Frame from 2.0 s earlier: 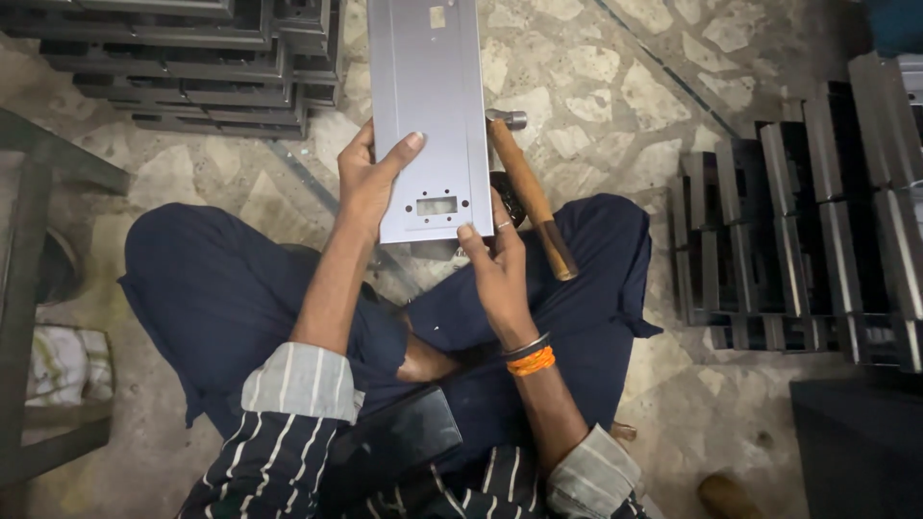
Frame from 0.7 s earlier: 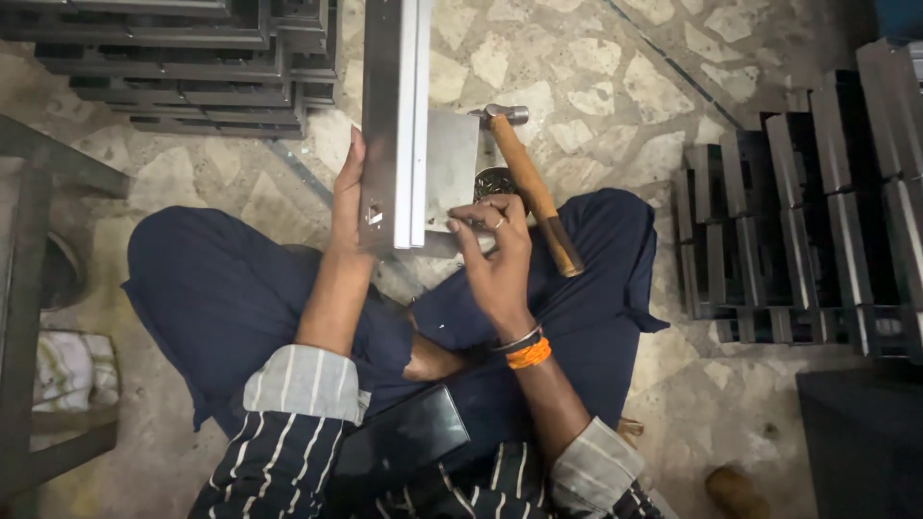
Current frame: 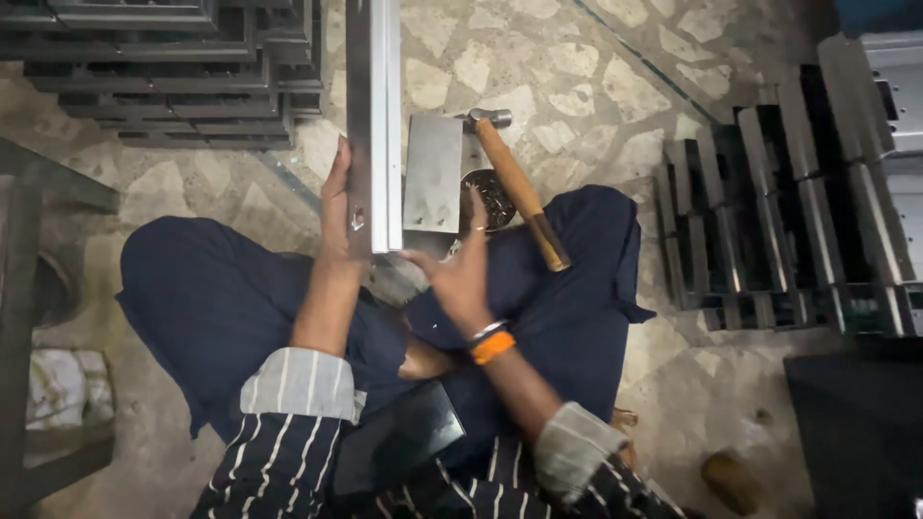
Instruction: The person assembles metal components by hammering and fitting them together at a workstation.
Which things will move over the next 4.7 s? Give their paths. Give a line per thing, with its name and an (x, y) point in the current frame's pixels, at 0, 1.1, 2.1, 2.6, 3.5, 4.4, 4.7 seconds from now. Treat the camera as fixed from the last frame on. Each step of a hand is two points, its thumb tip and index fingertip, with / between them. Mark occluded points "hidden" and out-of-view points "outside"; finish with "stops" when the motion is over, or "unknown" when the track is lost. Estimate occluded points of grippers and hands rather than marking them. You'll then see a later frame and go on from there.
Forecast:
silver metal panel with cutouts: (375, 108) (385, 118) (413, 110) (415, 111) (419, 121) (408, 109) (408, 114)
wooden-handled hammer: (516, 183) (516, 183) (516, 183) (516, 183) (516, 183) (501, 160) (532, 97)
left hand: (341, 145)/(375, 133) (356, 162)/(393, 163) (398, 142)/(384, 110) (401, 144)/(389, 114) (406, 152)/(391, 117) (399, 150)/(387, 124) (398, 151)/(387, 125)
right hand: (395, 257)/(462, 186) (402, 242)/(459, 210) (459, 239)/(462, 220) (458, 241)/(463, 220) (457, 247)/(461, 227) (501, 172)/(513, 160) (528, 125)/(544, 112)

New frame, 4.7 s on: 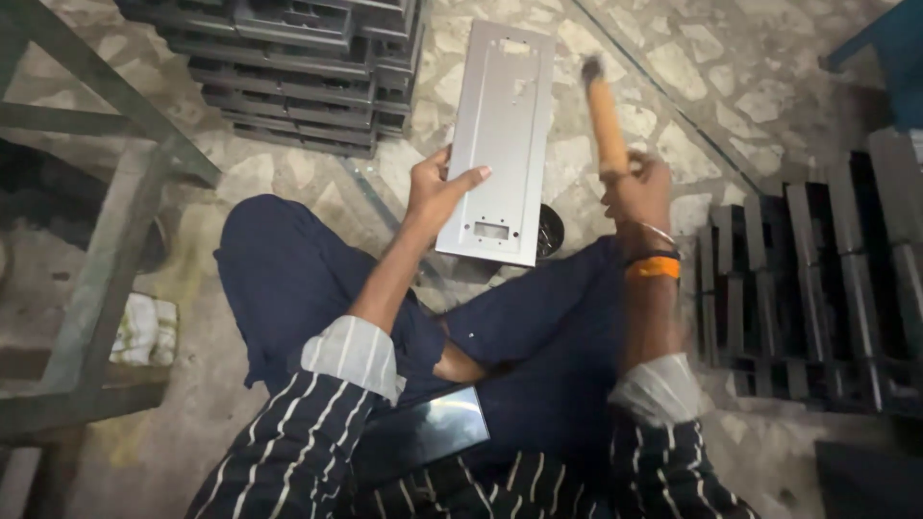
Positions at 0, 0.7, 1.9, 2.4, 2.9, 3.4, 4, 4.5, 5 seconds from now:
silver metal panel with cutouts: (499, 141) (504, 136) (513, 139) (508, 138) (508, 141) (516, 141) (502, 143) (491, 126) (464, 123)
wooden-handled hammer: (611, 144) (607, 286) (598, 305) (738, 261) (799, 257) (591, 256) (600, 197) (609, 199) (609, 199)
left hand: (485, 171)/(477, 148) (489, 174)/(482, 151) (496, 177)/(489, 154) (491, 175)/(484, 152) (492, 174)/(486, 153) (497, 173)/(490, 151) (487, 171)/(481, 160) (443, 151)/(481, 167) (425, 158)/(479, 163)
right hand: (603, 169)/(618, 159) (573, 305)/(602, 302) (564, 311)/(590, 292) (620, 273)/(638, 264) (668, 242)/(673, 249) (559, 264)/(577, 280) (597, 215)/(601, 193) (545, 170)/(532, 179) (528, 244)/(543, 212)

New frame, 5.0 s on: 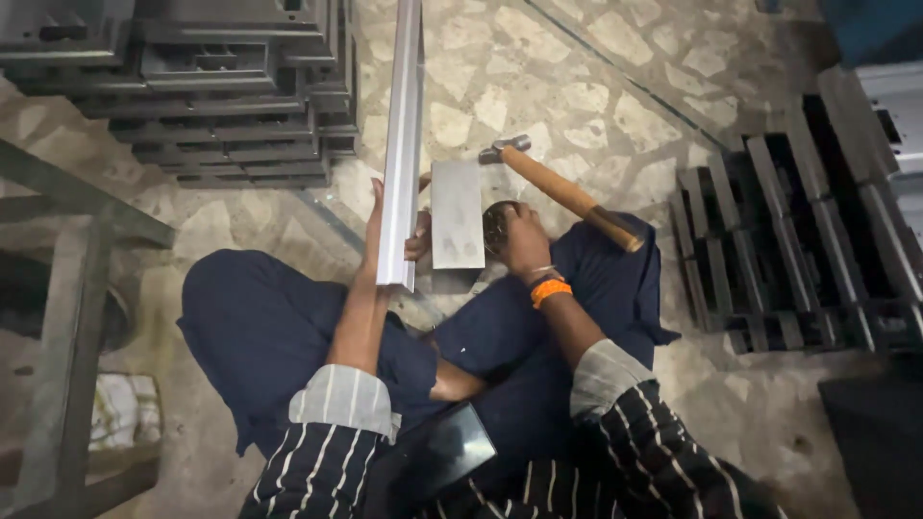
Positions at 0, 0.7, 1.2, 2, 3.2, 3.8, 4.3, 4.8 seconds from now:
silver metal panel with cutouts: (402, 141) (390, 154) (388, 152) (385, 147) (386, 151) (389, 149) (422, 148) (447, 154)
left hand: (370, 183)/(426, 177) (391, 206)/(422, 182) (390, 210)/(423, 180) (381, 200)/(419, 179) (381, 195)/(425, 176) (384, 194)/(425, 174) (392, 166)/(418, 166) (435, 190)/(424, 160)
right hand: (493, 247)/(502, 212) (491, 237)/(501, 207) (505, 229)/(502, 219) (469, 222)/(475, 217) (479, 246)/(495, 206) (466, 248)/(470, 212) (502, 243)/(490, 238) (485, 273)/(487, 259)

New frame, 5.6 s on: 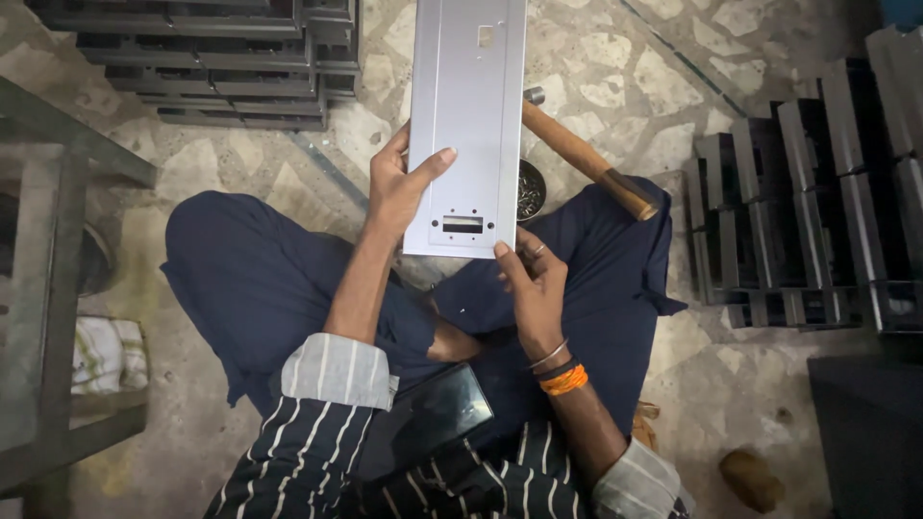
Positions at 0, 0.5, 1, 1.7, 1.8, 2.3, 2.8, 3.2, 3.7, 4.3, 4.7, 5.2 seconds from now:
wooden-handled hammer: (581, 156) (581, 156) (581, 156) (565, 123) (568, 93) (526, 266) (530, 272) (783, 198) (894, 212) (741, 191) (571, 230) (576, 138)
right hand: (500, 247)/(501, 228) (503, 249)/(502, 235) (521, 222)/(519, 227) (541, 137)/(561, 126) (556, 117)/(570, 109) (510, 283)/(526, 266) (535, 266)/(530, 206) (724, 206)/(712, 177) (801, 180)/(735, 187) (633, 213)/(625, 210) (545, 203)/(554, 236) (581, 167)/(580, 142)

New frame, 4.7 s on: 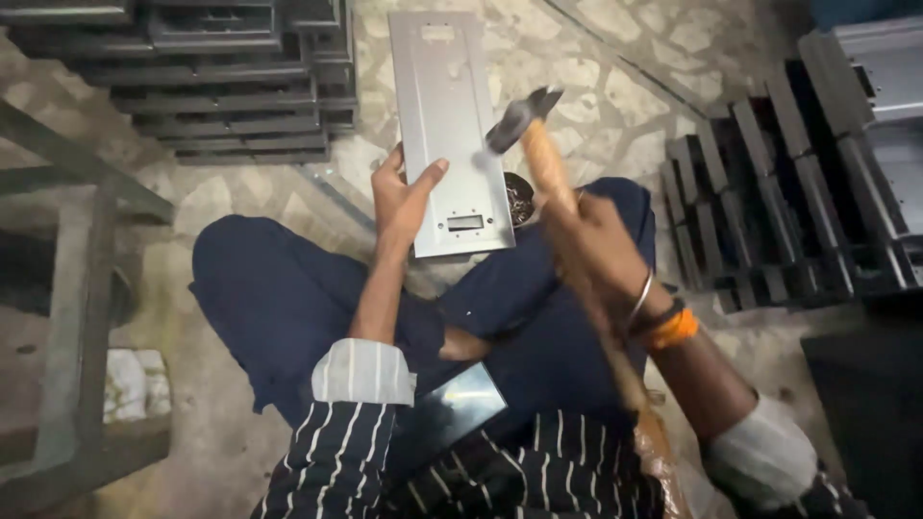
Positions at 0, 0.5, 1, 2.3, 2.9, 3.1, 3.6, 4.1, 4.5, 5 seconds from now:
silver metal panel with cutouts: (450, 133) (455, 128) (428, 105) (382, 122) (381, 113) stops
wooden-handled hammer: (562, 216) (562, 141) (560, 119) stops
left hand: (443, 160)/(429, 136) (444, 156)/(430, 141) (398, 155)/(424, 154) (380, 176)/(425, 145) (380, 165)/(427, 141) stops
right hand: (537, 196)/(548, 226) (569, 171)/(565, 149) (477, 110)/(472, 133) (495, 197)/(496, 192) (495, 178)/(497, 173) (466, 211)/(459, 199) (485, 199)/(477, 184) (496, 190)/(495, 184) (485, 196)/(484, 189) (478, 203)/(481, 178)

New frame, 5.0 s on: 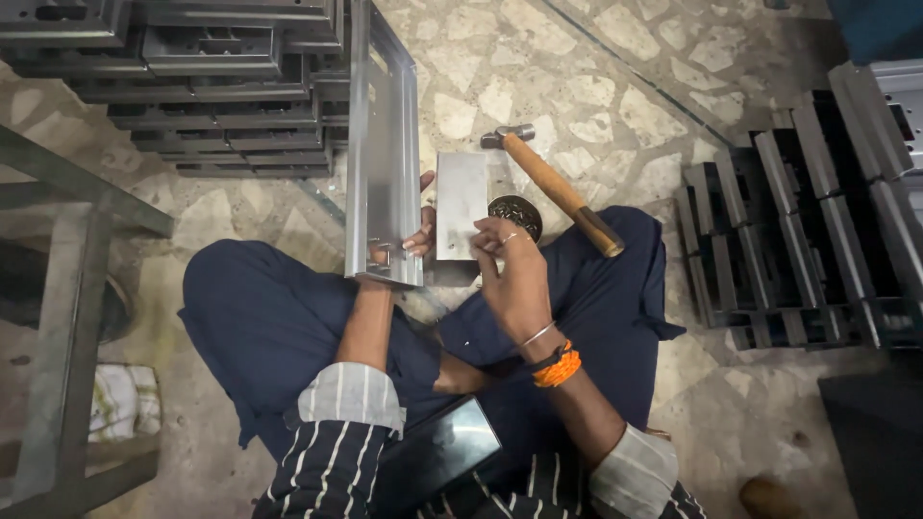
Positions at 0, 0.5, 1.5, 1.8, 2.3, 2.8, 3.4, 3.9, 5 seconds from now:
silver metal panel with cutouts: (385, 147) (379, 139) (492, 235) (486, 201) (502, 147) (462, 118) (456, 141) stops
left hand: (381, 196)/(430, 177) (377, 192)/(419, 166) (426, 230)/(495, 220) (434, 231)/(468, 213) (403, 131)/(423, 99) (443, 174)/(433, 140) (436, 201)/(423, 158) (435, 205)/(423, 165) (434, 209)/(422, 164)
right hand: (476, 252)/(479, 227) (484, 247)/(484, 229) (567, 198)/(580, 121) (538, 302)/(512, 287) (541, 229)/(540, 187) (497, 232)/(521, 174) (462, 278)/(512, 205) stops

